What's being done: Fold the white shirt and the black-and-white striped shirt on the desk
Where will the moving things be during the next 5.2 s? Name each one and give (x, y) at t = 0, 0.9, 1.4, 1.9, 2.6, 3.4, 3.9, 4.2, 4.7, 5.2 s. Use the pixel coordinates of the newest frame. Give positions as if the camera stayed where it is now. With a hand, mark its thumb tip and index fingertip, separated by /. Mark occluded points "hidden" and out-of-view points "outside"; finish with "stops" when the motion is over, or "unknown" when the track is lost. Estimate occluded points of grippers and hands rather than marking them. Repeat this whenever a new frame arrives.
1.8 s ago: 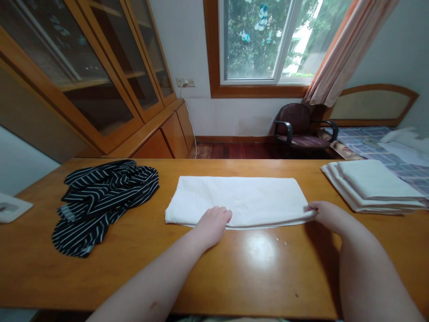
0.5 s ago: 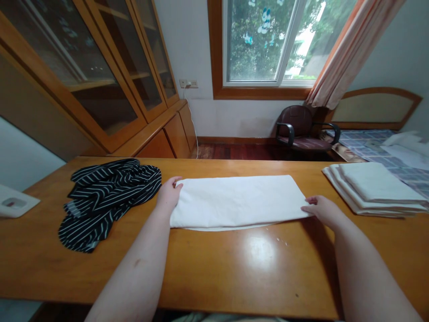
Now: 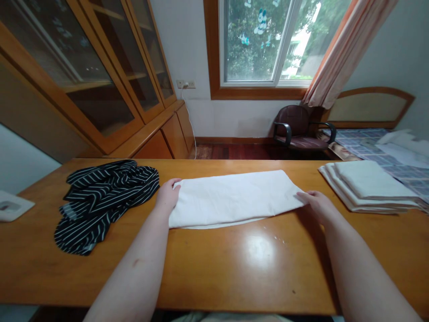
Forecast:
left hand: (179, 186)/(180, 181) (178, 187)/(180, 181) (177, 188)/(179, 182) (177, 187)/(178, 182) (177, 187)/(178, 183) (178, 187)/(178, 183) (215, 200)/(215, 188) (212, 200)/(209, 186) (233, 191)/(231, 179) (208, 188)/(199, 178)
right hand: (297, 194)/(299, 197) (297, 195)/(299, 193) (294, 196)/(299, 203) (293, 194)/(297, 199) (304, 191)/(307, 198) (301, 203)/(302, 204) (263, 206)/(263, 191) (264, 205)/(265, 191) (234, 193)/(234, 180) (259, 186)/(265, 175)

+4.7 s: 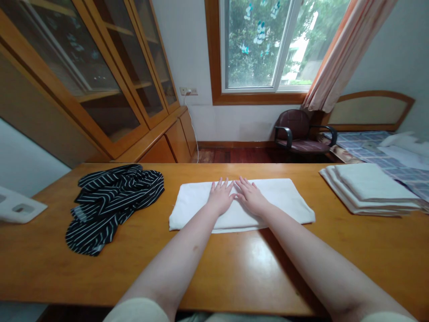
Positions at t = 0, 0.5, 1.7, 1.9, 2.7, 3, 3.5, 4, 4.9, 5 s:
white shirt: (239, 205) (239, 204) (240, 206) (240, 206) (235, 219) (227, 227) (233, 224) (239, 223) (246, 196) (245, 194)
left hand: (235, 194)/(234, 182) (211, 191)/(203, 181) (217, 222)/(215, 204) (205, 224)/(202, 206) (185, 295)/(200, 261) (181, 305)/(205, 294) (219, 276)/(235, 260) (219, 224)/(231, 212) (232, 197)/(234, 200) (232, 195)/(232, 199)
right hand: (237, 195)/(237, 183) (261, 189)/(267, 178) (255, 216)/(256, 198) (266, 217)/(269, 198) (256, 216)/(252, 203) (237, 229)/(231, 211) (243, 214)/(233, 207) (248, 211)/(240, 203) unknown

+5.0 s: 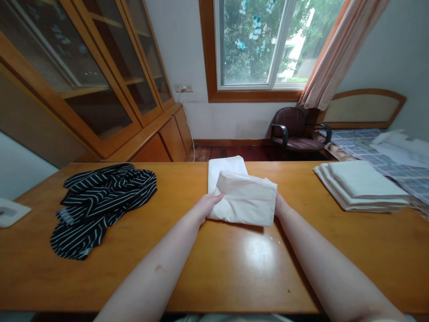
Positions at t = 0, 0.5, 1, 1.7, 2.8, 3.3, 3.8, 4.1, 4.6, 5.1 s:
left hand: (225, 195)/(226, 199) (217, 196)/(219, 196) (214, 194)/(215, 185) (224, 215)/(227, 194) (227, 211)/(220, 192) (227, 208)/(219, 192) (230, 210)/(220, 192) (230, 212)/(219, 192) (224, 208)/(215, 194) (219, 221)/(217, 218)
right hand: (267, 182)/(248, 183) (253, 194)/(252, 195) (253, 199)/(253, 189) (250, 194)/(252, 192) (254, 207)/(255, 194) (255, 210)/(253, 187) (253, 209)/(255, 199) (254, 207)/(260, 192) (237, 209)/(238, 191) (236, 208)/(238, 191)

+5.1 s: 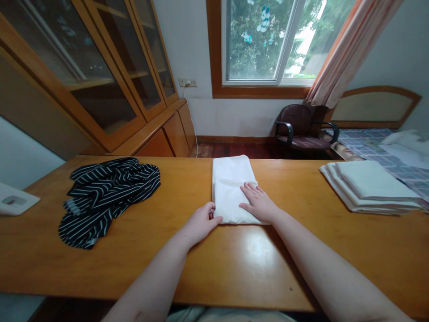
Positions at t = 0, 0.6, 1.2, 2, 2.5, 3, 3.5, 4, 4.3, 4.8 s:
left hand: (222, 217)/(220, 214) (218, 219)/(209, 199) (237, 205)/(233, 188) (234, 201)/(227, 187) (230, 201)/(223, 187) (244, 218)/(237, 194) (233, 220)/(224, 191) (211, 207)/(218, 190) (217, 207)/(223, 189) (216, 193)/(221, 190)
right hand: (239, 205)/(242, 188) (238, 206)/(241, 187) (237, 207)/(235, 190) (242, 199)/(243, 185) (242, 198)/(246, 183) (241, 200)/(245, 184) (242, 199)/(244, 184) (245, 198)/(245, 184) (247, 194)/(247, 183) (257, 191)/(250, 188)

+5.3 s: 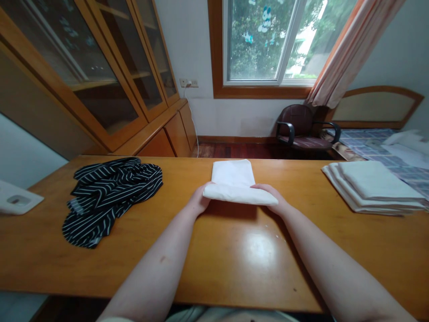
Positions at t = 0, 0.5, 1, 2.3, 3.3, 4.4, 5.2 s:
white shirt: (237, 186) (238, 182) (237, 178) (233, 191) (237, 196) (235, 204) (236, 200)
left hand: (218, 189)/(219, 188) (217, 187)/(217, 186) (219, 189)/(216, 184) (216, 190)/(209, 176) (213, 185)/(208, 177) (228, 198)/(231, 190) (209, 186)/(212, 182)
right hand: (256, 196)/(250, 190) (255, 191)/(256, 192) (255, 190)/(256, 191) (256, 188)/(257, 177) (260, 194)/(255, 181) (239, 203)/(242, 186) (226, 226)/(229, 228)

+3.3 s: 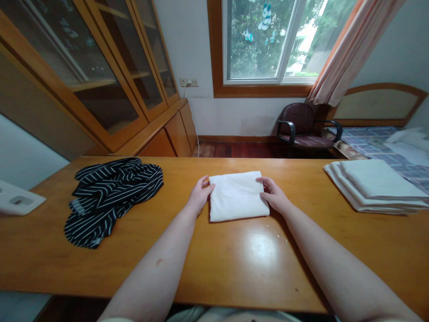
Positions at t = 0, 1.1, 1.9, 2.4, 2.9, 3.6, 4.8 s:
white shirt: (238, 196) (236, 203) (237, 200) (239, 201) (239, 199) (238, 201) (234, 206)
left hand: (214, 185)/(209, 177) (228, 198)/(231, 189) (210, 186)/(213, 181) (211, 187)/(214, 184) (207, 189)/(210, 185) (208, 182)/(210, 189) (231, 200)/(228, 187)
right hand: (261, 194)/(256, 180) (240, 202)/(242, 186) (227, 226)/(230, 227) (213, 230)/(209, 227) (214, 235)/(214, 236) (257, 178)/(256, 178) (233, 201)/(237, 184)

